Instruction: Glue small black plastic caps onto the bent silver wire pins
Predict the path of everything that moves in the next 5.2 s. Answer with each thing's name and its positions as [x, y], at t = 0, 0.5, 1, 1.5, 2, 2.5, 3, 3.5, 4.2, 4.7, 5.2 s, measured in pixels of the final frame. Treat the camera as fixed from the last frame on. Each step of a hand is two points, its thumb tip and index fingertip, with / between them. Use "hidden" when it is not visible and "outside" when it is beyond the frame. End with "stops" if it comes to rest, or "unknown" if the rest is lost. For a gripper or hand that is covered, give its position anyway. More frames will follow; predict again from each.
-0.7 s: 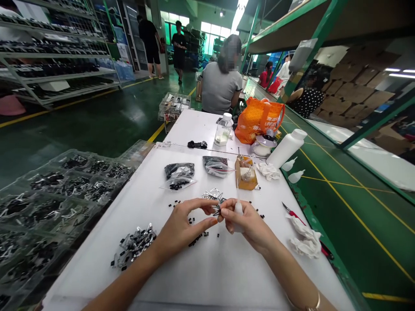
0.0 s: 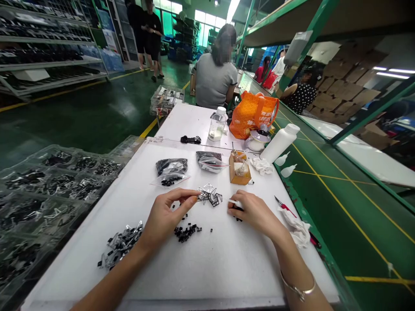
small glue squeeze bottle with long nozzle: [237, 204] [235, 211] [232, 215] [279, 197] [312, 247] [343, 245] [327, 232] [331, 240] [341, 246] [313, 238] [314, 251]
bent silver wire pin: [196, 196] [194, 190] [188, 186] [194, 191] [193, 187] [191, 184] [191, 185] [193, 185] [190, 187] [192, 186] [173, 184]
left hand: [198, 196]/[201, 194] [194, 191]/[194, 190] [189, 189]/[189, 175] [199, 195]/[196, 182] [201, 191]/[194, 179] [196, 186]/[192, 175] [197, 189]/[193, 175] [199, 190]/[194, 177] [197, 192]/[191, 177] [200, 194]/[196, 174] [169, 186]/[169, 173]
right hand: [231, 209]/[232, 212] [225, 213]/[226, 217] [225, 227]/[225, 228] [278, 191]/[272, 177] [306, 240]/[299, 234] [321, 225]/[312, 228] [322, 220]/[300, 224] [320, 225]/[301, 227] [335, 232]/[312, 233] [301, 229]/[311, 228] [330, 233]/[310, 230]

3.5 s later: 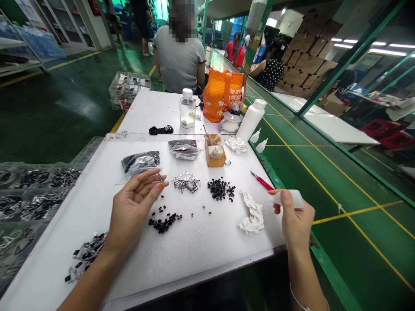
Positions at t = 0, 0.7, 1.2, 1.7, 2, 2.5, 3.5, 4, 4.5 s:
small glue squeeze bottle with long nozzle: [291, 200] [298, 203] [279, 202] [281, 212] stops
bent silver wire pin: [160, 179] [155, 181] [147, 179] [124, 181] [117, 188] [120, 193] [104, 198] [127, 204] [132, 212]
left hand: [165, 182]/[160, 170] [163, 185]/[156, 170] [157, 186]/[150, 166] [119, 185]/[118, 171] [117, 194]/[111, 180] [116, 200]/[115, 182] [111, 198]/[104, 179] [132, 207]/[133, 186] [133, 211]/[136, 192]
right hand: [282, 190]/[270, 195] [293, 193]/[278, 198] [269, 197]/[278, 194] [291, 195]/[278, 195] [292, 195]/[279, 193] [290, 196]/[278, 199] [287, 197]/[276, 200] [288, 198]/[278, 200] [286, 197]/[275, 203]

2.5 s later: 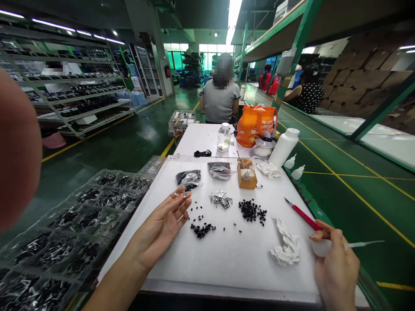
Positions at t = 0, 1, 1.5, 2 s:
bent silver wire pin: [184, 194] [179, 195] [191, 201] [192, 207]
left hand: [182, 198]/[183, 187] [183, 196]/[178, 184] [195, 202]/[193, 191] [195, 205]/[193, 195]

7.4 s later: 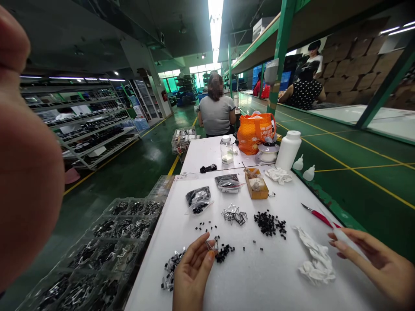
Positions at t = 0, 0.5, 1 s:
left hand: [215, 246]/[208, 235] [207, 241]/[201, 233] [214, 240]/[206, 233]

